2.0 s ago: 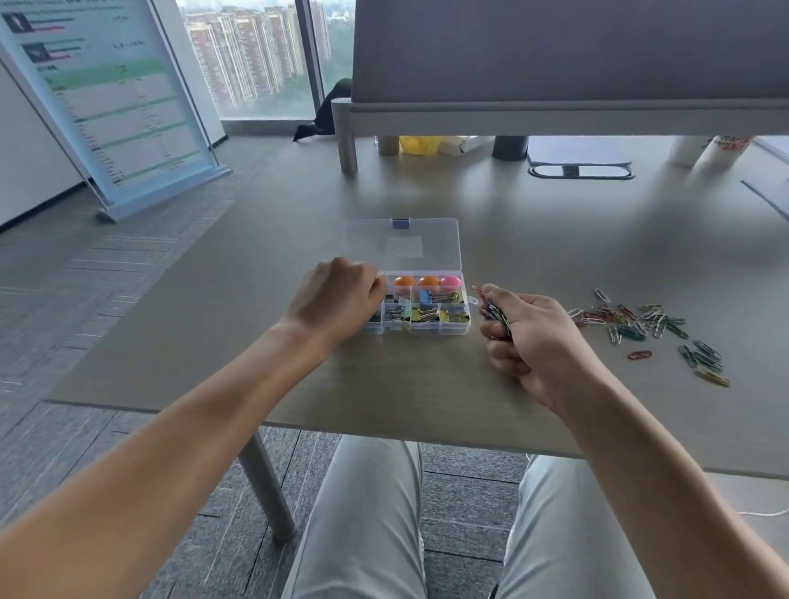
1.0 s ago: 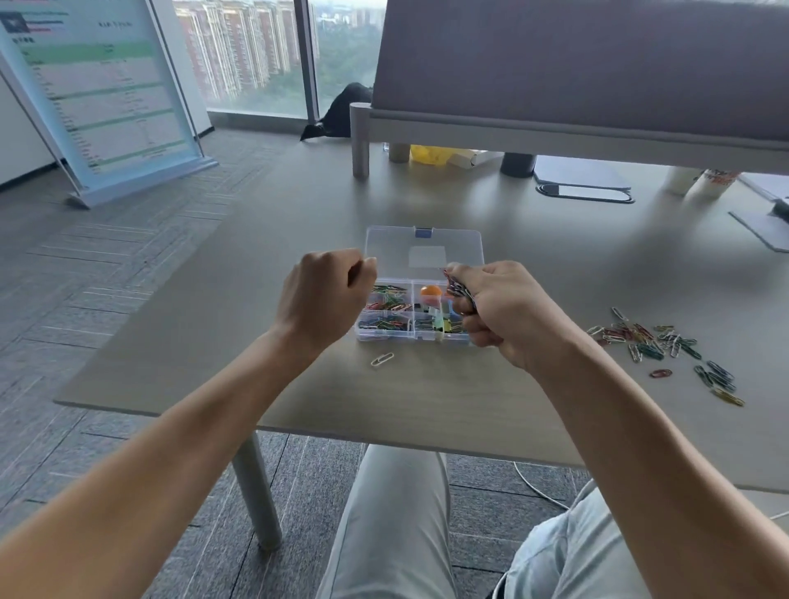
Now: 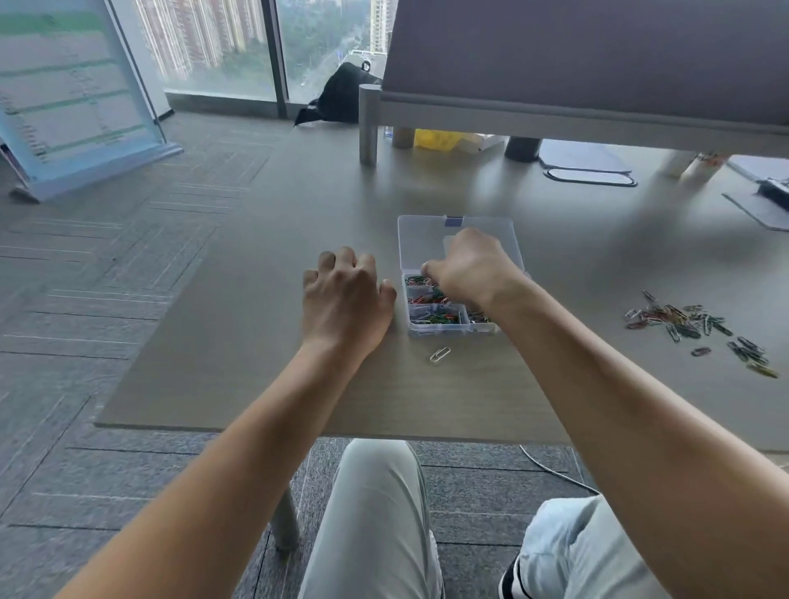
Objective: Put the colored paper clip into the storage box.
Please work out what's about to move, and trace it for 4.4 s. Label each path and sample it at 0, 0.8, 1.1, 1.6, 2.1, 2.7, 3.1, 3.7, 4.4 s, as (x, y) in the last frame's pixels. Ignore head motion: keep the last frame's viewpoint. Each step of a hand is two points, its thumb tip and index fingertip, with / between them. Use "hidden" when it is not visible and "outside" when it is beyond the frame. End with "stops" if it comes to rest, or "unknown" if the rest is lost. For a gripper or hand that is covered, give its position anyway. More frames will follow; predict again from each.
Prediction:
bunch of multicolored paper clips: (671, 319) (671, 319) (671, 319) (671, 319) (671, 319) (671, 319) (671, 319) (646, 316) (649, 328)
bunch of mostly green paper clips: (752, 356) (752, 356) (752, 356) (752, 356) (752, 356) (752, 356) (752, 356) (694, 314) hidden
left hand: (380, 280)/(365, 282) (379, 283)/(367, 280) (381, 282)/(368, 280) (394, 298)/(411, 275) (397, 298)/(421, 274) (482, 396)/(447, 356) (657, 427)/(605, 371) (675, 325)/(645, 294) (663, 322)/(623, 308)
right hand: (427, 263)/(444, 267) (423, 249)/(431, 268) (434, 240)/(438, 274) (467, 281)/(440, 280) (459, 290)/(434, 287) (557, 347)/(533, 338) (736, 404)/(730, 384) (685, 310)/(723, 291) (683, 321)/(668, 308)

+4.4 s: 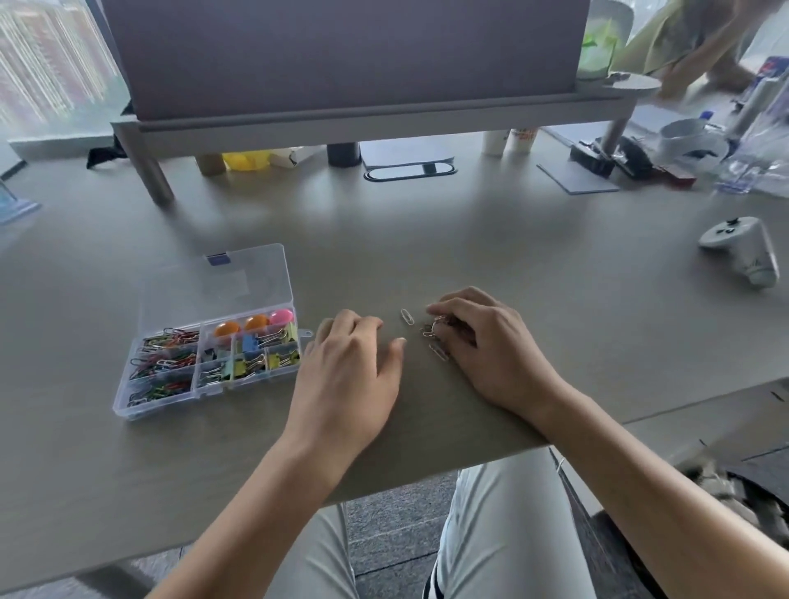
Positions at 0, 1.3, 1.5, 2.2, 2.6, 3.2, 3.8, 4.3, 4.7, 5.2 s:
bunch of multicolored paper clips: (432, 333) (452, 300) (455, 295) (388, 303) (395, 317) (370, 322) (361, 331) (342, 327) (226, 316) (164, 341)
bunch of mostly green paper clips: hidden hidden (459, 319) (437, 319) (441, 324) hidden hidden (454, 300) (383, 307) (340, 329)
left hand: (402, 339)/(379, 326) (489, 284)/(461, 297) (472, 267)/(449, 290) (395, 255)/(381, 280) (403, 274)/(388, 299) (378, 277)/(364, 304) (374, 284)/(360, 309) (357, 284)/(344, 310) (238, 268)/(227, 296) (139, 296)/(132, 344)
right hand: (444, 325)/(431, 313) (547, 307)/(528, 306) (533, 307)/(521, 307) (408, 320)/(435, 315) (424, 327)/(486, 319) (454, 305)/(445, 300) (454, 313)/(455, 312) (456, 294)/(450, 303) (376, 309)/(377, 306) (326, 326)/(325, 326)

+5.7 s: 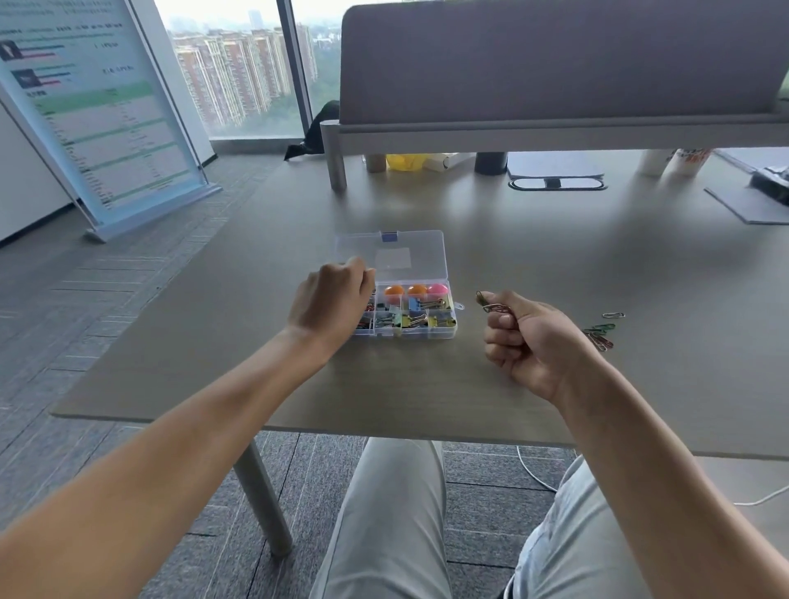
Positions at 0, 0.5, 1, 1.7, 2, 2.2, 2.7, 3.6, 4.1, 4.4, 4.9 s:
bunch of multicolored paper clips: (367, 304) hidden hidden (352, 301) (352, 301) (352, 301) (352, 301) hidden hidden hidden hidden
bunch of mostly green paper clips: (494, 306) (495, 306) (485, 306) (432, 317) (438, 328) (499, 335) (667, 329) hidden hidden hidden hidden
small cluster of green and red paper clips: (600, 336) (600, 336) (600, 336) (600, 336) (600, 336) (600, 336) (600, 336) (598, 332) (601, 336) (599, 332) (569, 320)
left hand: (362, 267)/(350, 292) (360, 271)/(348, 298) (358, 274)/(346, 296) (327, 341)/(331, 345) (343, 369)/(347, 373) (413, 375)/(411, 379) (587, 349)/(585, 338) (632, 348)/(600, 318) (597, 339)/(612, 329) (602, 334)/(601, 330) (596, 329)/(605, 325)
right hand: (483, 298)/(485, 300) (484, 298)/(485, 299) (475, 300)/(475, 300) (426, 308)/(435, 314) (431, 318)/(438, 323) (489, 325)/(491, 327) (674, 322)/(661, 327) (685, 283)/(700, 300) (688, 291)/(702, 304) (696, 291)/(712, 304) (689, 291)/(681, 296)

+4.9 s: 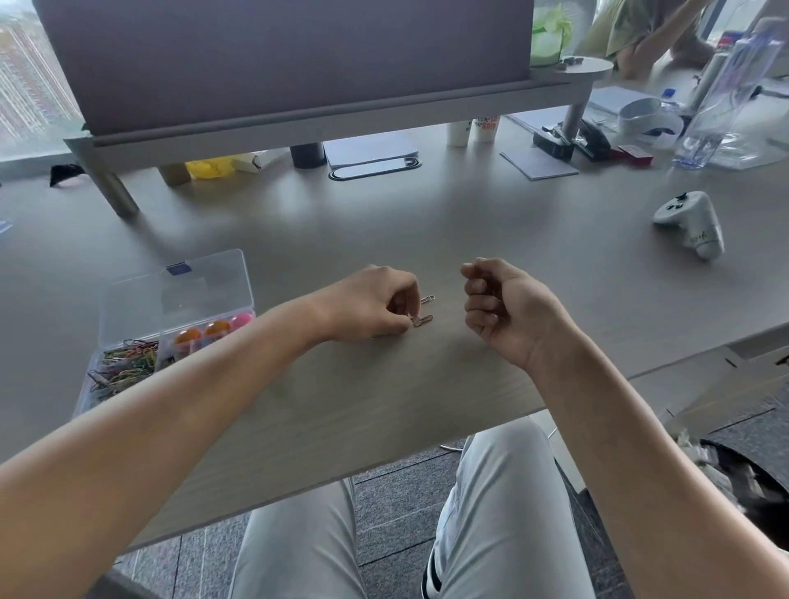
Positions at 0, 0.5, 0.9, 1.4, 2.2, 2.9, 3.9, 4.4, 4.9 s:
small cluster of green and red paper clips: (379, 321) (342, 319) (351, 319) (364, 319) hidden hidden hidden hidden hidden
left hand: (406, 322)/(413, 315) (356, 303)/(353, 298) (384, 330)/(378, 326) (371, 308)/(367, 305) (392, 316)/(378, 322) (384, 325)/(373, 321) (82, 367)/(72, 362) (53, 362)/(36, 343) (29, 325)/(76, 336)
right hand: (473, 265)/(464, 273) (417, 313)/(423, 295) (431, 307)/(435, 312) (475, 277)/(480, 275) (426, 314)/(433, 312) (438, 331)/(455, 337) (232, 281)/(248, 298) (146, 260)/(158, 279) (150, 264)/(165, 284)

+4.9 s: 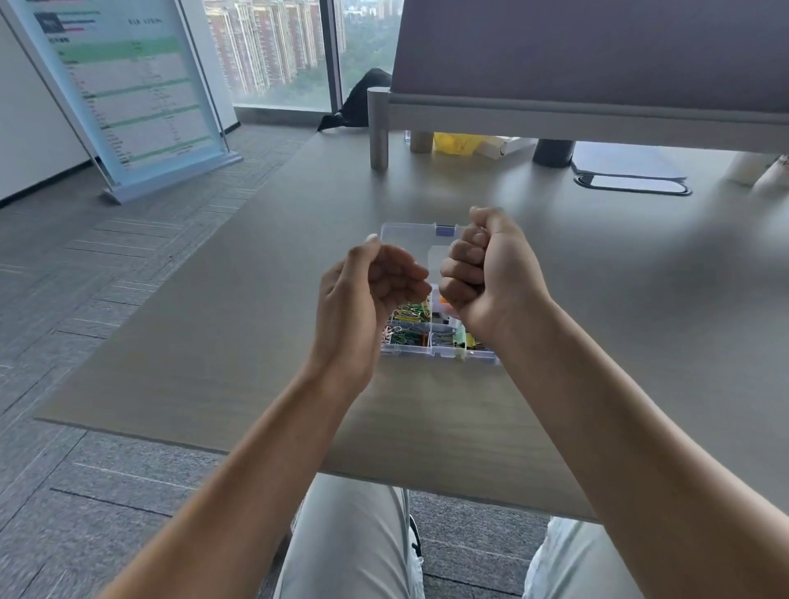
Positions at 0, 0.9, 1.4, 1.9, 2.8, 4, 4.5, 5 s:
left hand: (377, 242)/(415, 266) (338, 336)/(333, 295) (355, 344)/(346, 298) (380, 349)/(364, 302) (380, 348)/(378, 286) (393, 349)/(383, 289) (396, 357)/(397, 296) (395, 381)/(399, 315)
right hand: (468, 219)/(492, 243) (407, 225)/(423, 268) (401, 227)/(377, 266) (391, 309)/(385, 285) (430, 313)/(411, 299) (427, 287)/(403, 281) (430, 331)/(407, 301) (449, 353)/(430, 321)

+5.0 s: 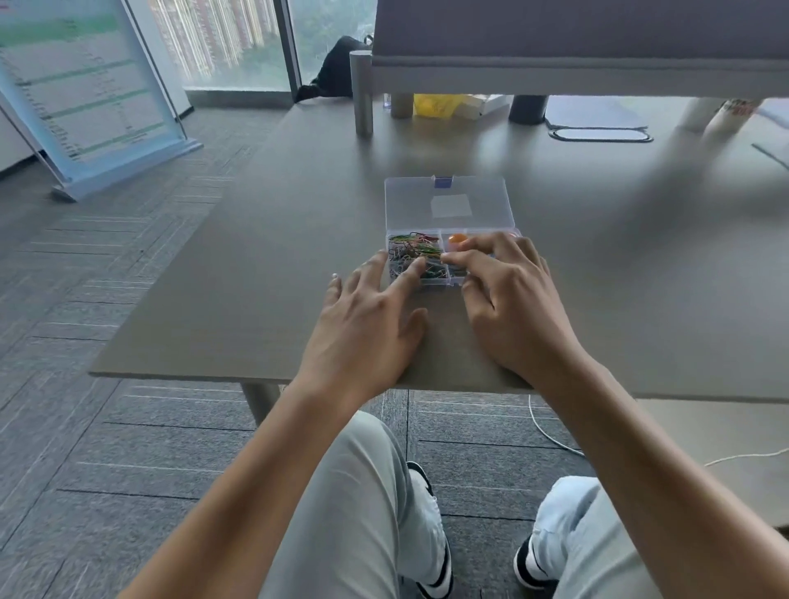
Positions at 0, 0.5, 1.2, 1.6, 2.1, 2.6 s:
clear plastic storage box: (450, 240) (450, 240) (619, 225) (612, 229) (632, 241) (621, 244)
left hand: (424, 306)/(420, 250) (456, 276)/(395, 247) (640, 259)/(558, 230) (591, 175)/(540, 184) (600, 149)/(604, 199) (623, 238)/(600, 223)
right hand: (469, 276)/(446, 256) (513, 241)/(524, 222) (685, 227)/(697, 210) (696, 178)/(675, 198) (743, 170)/(687, 193) (677, 242)/(670, 218)

